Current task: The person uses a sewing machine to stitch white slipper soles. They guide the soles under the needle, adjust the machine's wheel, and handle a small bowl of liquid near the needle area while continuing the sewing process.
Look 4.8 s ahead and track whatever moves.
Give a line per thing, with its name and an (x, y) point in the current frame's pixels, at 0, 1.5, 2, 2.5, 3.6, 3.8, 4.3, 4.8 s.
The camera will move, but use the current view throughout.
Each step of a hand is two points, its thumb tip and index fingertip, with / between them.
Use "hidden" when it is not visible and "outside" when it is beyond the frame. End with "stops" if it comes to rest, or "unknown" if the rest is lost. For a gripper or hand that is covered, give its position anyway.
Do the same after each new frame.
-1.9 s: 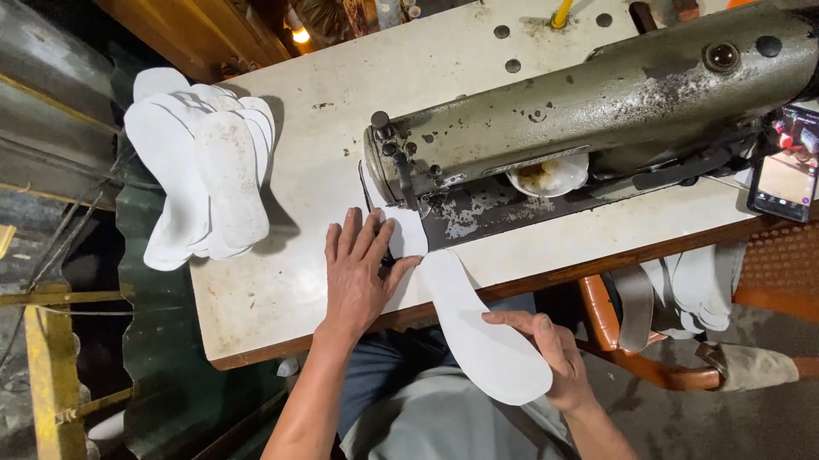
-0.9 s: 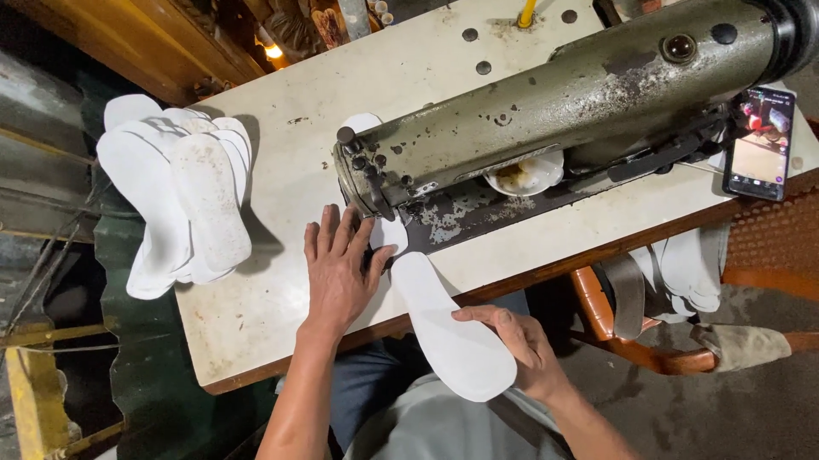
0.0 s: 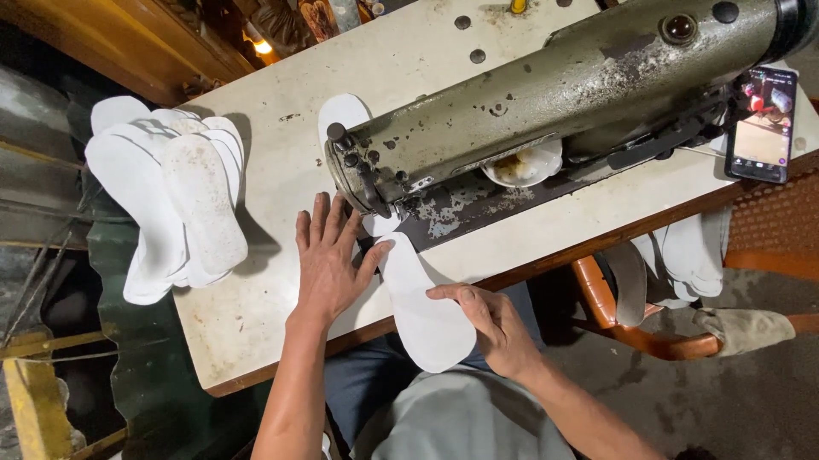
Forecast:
white slipper sole: (358, 166) (274, 155) (282, 199) (289, 244) (205, 179) stops
white slipper sole: (421, 303) (412, 272) (426, 269) (397, 272) (380, 243) (378, 234) (370, 210) (367, 187)
left hand: (386, 247)/(360, 208) (322, 211)/(299, 187) unknown
right hand: (465, 294)/(430, 302) (443, 308)/(431, 283) (454, 330)/(449, 298) (413, 340)/(413, 278) (411, 296)/(402, 266) (415, 279)/(407, 263) (406, 267)/(406, 249) (403, 273)/(401, 244)

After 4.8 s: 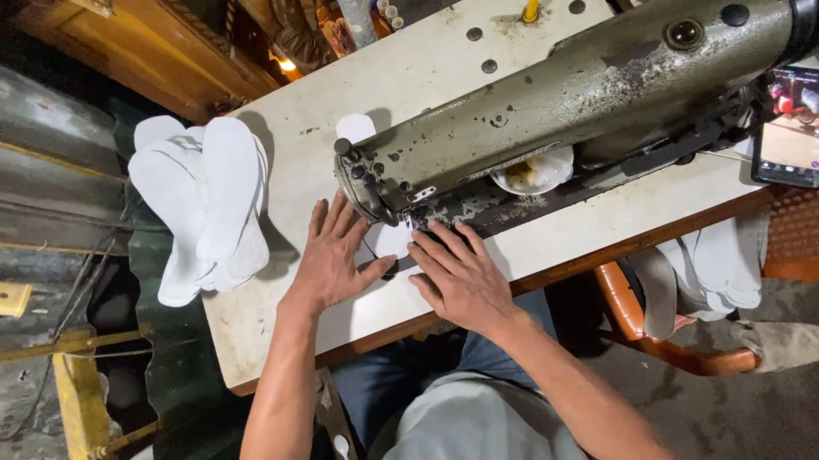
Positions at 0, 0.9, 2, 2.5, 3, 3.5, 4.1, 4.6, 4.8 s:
white slipper sole: (376, 194) (346, 191) (391, 267) (392, 270) (398, 266) (398, 262) (389, 259) (387, 252) (383, 249)
left hand: (393, 261)/(374, 208) (399, 254)/(369, 218) (411, 318)/(407, 286) (405, 323)/(401, 304) unknown
right hand: (409, 277)/(407, 249) (406, 282)/(408, 242) (426, 268)/(413, 241) (427, 268)/(419, 241) (430, 271)/(421, 242) (433, 271)/(420, 245) (431, 273)/(416, 245) (422, 269)/(408, 242) (423, 267)/(408, 243)

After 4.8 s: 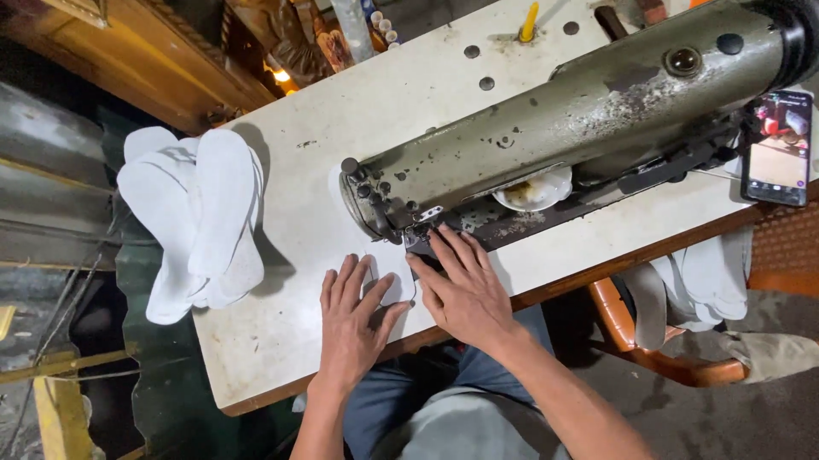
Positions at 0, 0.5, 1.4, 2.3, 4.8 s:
white slipper sole: (383, 262) (374, 241) (362, 208) (353, 192) (389, 289)
left hand: (407, 306)/(393, 276) (412, 292)/(386, 261) (410, 275)/(375, 243) (402, 263)/(374, 212) (382, 315)/(352, 294)
right hand: (423, 280)/(409, 256) (424, 279)/(409, 260) (425, 279)/(412, 258) (424, 280)/(411, 252) (441, 293)/(423, 266)

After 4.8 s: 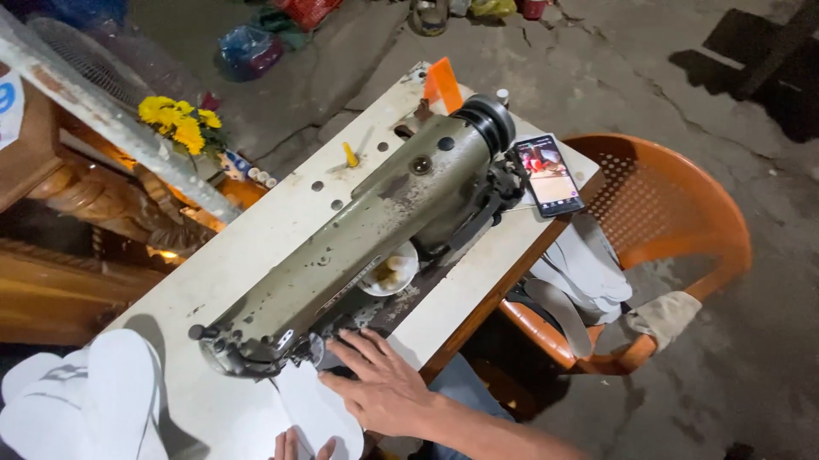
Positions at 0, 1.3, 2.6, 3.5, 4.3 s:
white slipper sole: (316, 411) (305, 392) (271, 346) (242, 327) (235, 322)
white slipper sole: (561, 313) (561, 313) (561, 313) (562, 315) (419, 439)
left hand: (332, 440)/(294, 433) (333, 429)/(314, 415) (316, 400)/(280, 378) (297, 381)/(277, 420) (278, 389)/(246, 365)
right hand: (344, 395)/(321, 378) (340, 388)/(316, 365) (333, 387)/(312, 380) (576, 332)/(586, 327) (452, 453)/(436, 403)

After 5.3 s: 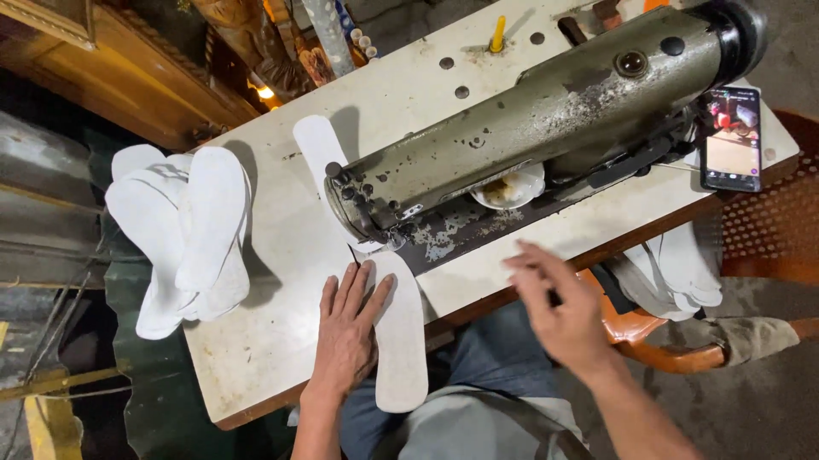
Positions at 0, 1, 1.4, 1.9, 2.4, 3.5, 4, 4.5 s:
white slipper sole: (398, 330) (340, 293) (347, 305) (346, 313) (346, 285) (336, 338) (339, 336) (345, 334)
black sewing machine handwheel: (735, 38) (714, 30) (736, 18) (736, 28) (733, 22) hidden hidden hidden
left hand: (352, 324)/(388, 277) (314, 296)/(321, 260) (362, 273)/(350, 239) (363, 264)/(353, 240) (356, 257)/(348, 240) (361, 262)/(355, 238) stops
right hand: (524, 277)/(513, 258) outside/(707, 20) outside outside outside unknown

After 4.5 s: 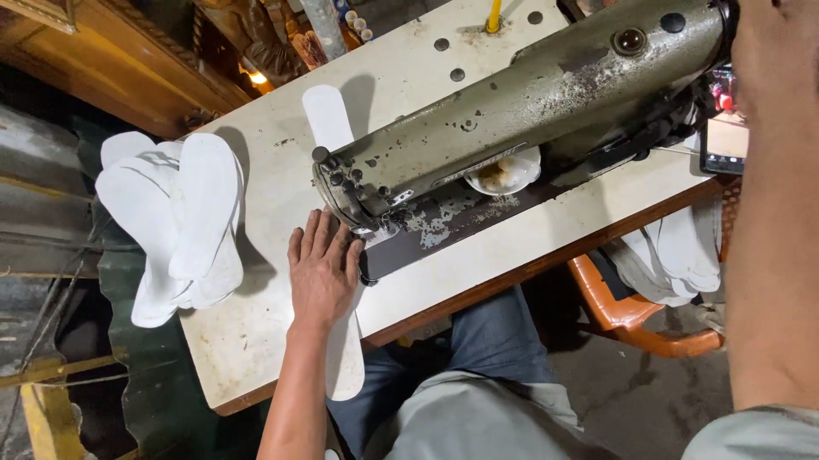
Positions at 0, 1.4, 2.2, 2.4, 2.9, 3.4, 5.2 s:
white slipper sole: (340, 156) (340, 156) (340, 156) (340, 156) (340, 156) (340, 156) (310, 244)
white slipper sole: (342, 319) (346, 317) (346, 323) (346, 324) (348, 318) (347, 316) (312, 315)
left hand: (360, 244)/(348, 223) (356, 243)/(348, 223) (355, 244)/(349, 223) (357, 243)/(346, 226) (357, 243)/(346, 224) (355, 239)/(332, 211) (326, 321)/(314, 309)

